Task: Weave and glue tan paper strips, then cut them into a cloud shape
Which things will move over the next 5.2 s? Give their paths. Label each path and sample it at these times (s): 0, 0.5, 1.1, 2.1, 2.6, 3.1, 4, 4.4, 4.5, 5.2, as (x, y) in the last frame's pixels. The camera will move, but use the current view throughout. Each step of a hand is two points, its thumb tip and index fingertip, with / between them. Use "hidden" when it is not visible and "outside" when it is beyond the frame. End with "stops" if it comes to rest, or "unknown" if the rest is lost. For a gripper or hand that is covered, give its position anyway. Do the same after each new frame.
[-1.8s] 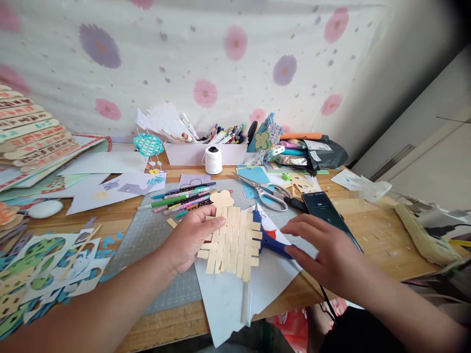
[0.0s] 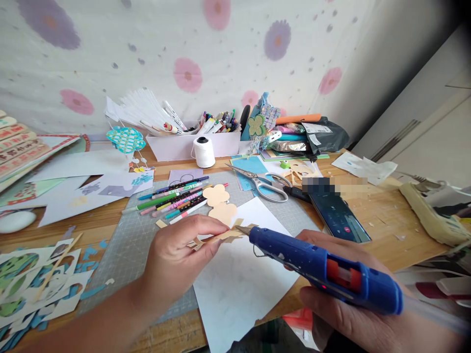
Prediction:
woven tan paper mat: (227, 234) (224, 227) (222, 231) (224, 231) (224, 231) (223, 229) (222, 230) (224, 231) (223, 229) (238, 230)
blue hot glue gun: (324, 270) (333, 282) (349, 276) (332, 291) (344, 267) (334, 294) (324, 261) (329, 264) (332, 265) (306, 223)
left hand: (223, 235)/(226, 234) (218, 226)/(214, 218) (213, 231)/(223, 230) (219, 226)/(220, 226) (220, 218)/(216, 209) (219, 217)/(215, 208) (219, 216)/(215, 198) (219, 215)/(219, 202) (217, 214)/(216, 204) (229, 227)/(229, 206)
right hand: (304, 288)/(307, 293) (306, 288)/(310, 299) (316, 279)/(318, 290) (316, 310)/(315, 304) (317, 275)/(331, 287) (317, 301)/(313, 297) (311, 280)/(318, 282) (315, 283)/(323, 288) (315, 283)/(325, 289) (272, 244)/(280, 225)

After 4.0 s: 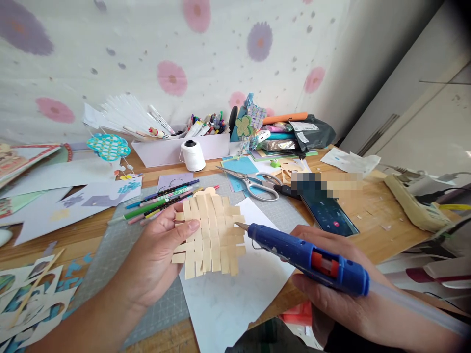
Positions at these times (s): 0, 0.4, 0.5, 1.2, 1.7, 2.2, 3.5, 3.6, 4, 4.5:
woven tan paper mat: (210, 235) (211, 236) (210, 234) (226, 234) (226, 228) (229, 227) (230, 239) (232, 236) (234, 241) (235, 243)
blue hot glue gun: (309, 259) (314, 262) (317, 262) (293, 220) (292, 219) (293, 217) (286, 217) (288, 217) (294, 214) (297, 214)
left hand: (204, 221)/(202, 203) (205, 220)/(206, 207) (204, 219)/(203, 209) (215, 231)/(216, 210) (231, 249)/(229, 232) (222, 238)/(226, 229) (221, 238)/(223, 224) (221, 237)/(222, 224) (220, 235)/(222, 231) (220, 234)/(220, 235)
right hand: (297, 278)/(303, 280) (301, 281)/(308, 286) (301, 281)/(310, 287) (259, 245)/(269, 225) (252, 243)/(265, 222) (255, 238)/(266, 219) (255, 241)/(263, 226) (256, 240)/(264, 226) (261, 234)/(271, 218) (264, 239)/(271, 223)

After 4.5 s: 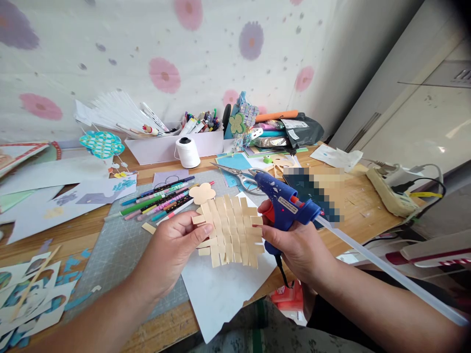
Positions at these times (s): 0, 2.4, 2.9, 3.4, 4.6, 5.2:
woven tan paper mat: (230, 230) (204, 214) (216, 221) (225, 229) (189, 200) (251, 211)
blue hot glue gun: (286, 204) (327, 181) (336, 169) stops
larger tan cloud-shaped paper template: hidden hidden hidden hidden (239, 226) (253, 204)
left hand: (216, 223)/(216, 225) (198, 204)/(191, 206) (209, 214)/(203, 215) (213, 221)/(204, 224) (175, 193)/(171, 194) (240, 198)/(239, 203)
right hand: (256, 225)/(263, 212) (338, 180)/(337, 177) (338, 178)/(335, 174) (393, 185)/(381, 185) (233, 211)/(237, 210) (259, 191)/(264, 191)

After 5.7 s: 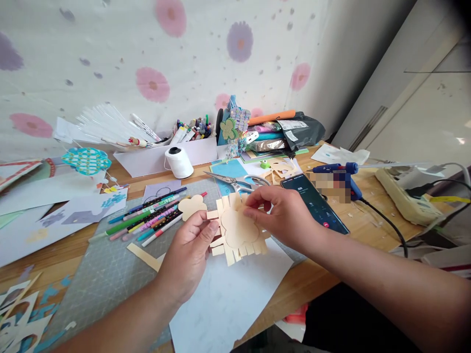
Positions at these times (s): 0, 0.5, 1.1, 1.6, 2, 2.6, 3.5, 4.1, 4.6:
woven tan paper mat: (238, 230) (232, 231) (234, 230) (233, 234) (233, 234) (240, 251) (237, 262) (243, 259) (183, 211)
larger tan cloud-shaped paper template: (240, 226) (235, 225) (236, 228) (238, 232) (237, 230) (241, 246) (237, 258) (246, 255) (184, 209)
left hand: (221, 219)/(223, 214) (227, 227)/(224, 214) (227, 227)/(224, 211) (230, 230)/(228, 210) (230, 228)/(228, 212) (233, 240)/(231, 232) (235, 244)/(224, 252) (239, 254)/(237, 250) (180, 216)/(182, 204)
right hand: (247, 210)/(248, 211) (244, 209)/(244, 211) (241, 227)/(243, 201) (240, 226)/(241, 211) (237, 230)/(238, 224) (246, 244)/(244, 239) (244, 251)/(250, 248) (247, 231)/(252, 236) (240, 187)/(240, 180)

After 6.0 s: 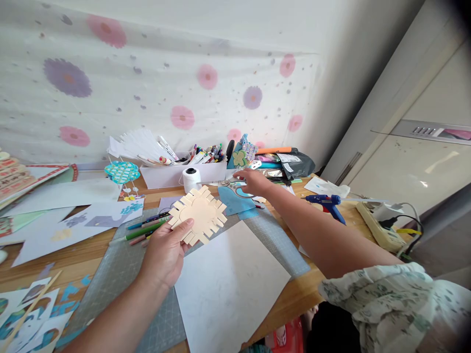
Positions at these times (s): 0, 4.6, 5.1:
woven tan paper mat: (197, 216) (217, 240) (218, 242)
larger tan cloud-shaped paper template: (198, 215) (217, 238) (218, 240)
silver scissors: (237, 183) hidden (279, 271)
left hand: (198, 219)/(193, 209) (216, 236)/(216, 218) (217, 239)/(218, 223)

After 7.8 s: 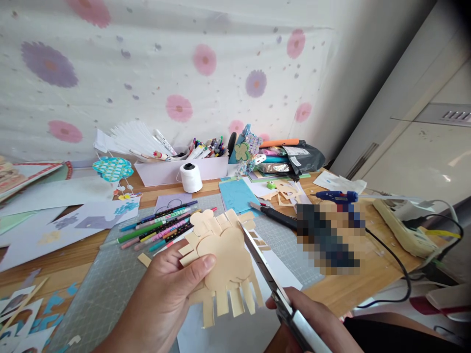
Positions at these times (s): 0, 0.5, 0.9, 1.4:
woven tan paper mat: (222, 265) (222, 269) (221, 271) (221, 277)
larger tan cloud-shaped paper template: (224, 258) (225, 261) (225, 264) (225, 271)
silver scissors: (281, 297) (290, 297) (295, 296) hidden
left hand: (224, 260)/(220, 226) (224, 263)/(221, 230) (221, 258)/(223, 235) (221, 268)/(227, 250)
right hand: outside/(264, 314) outside/(280, 325) (319, 347)/(290, 323) unknown

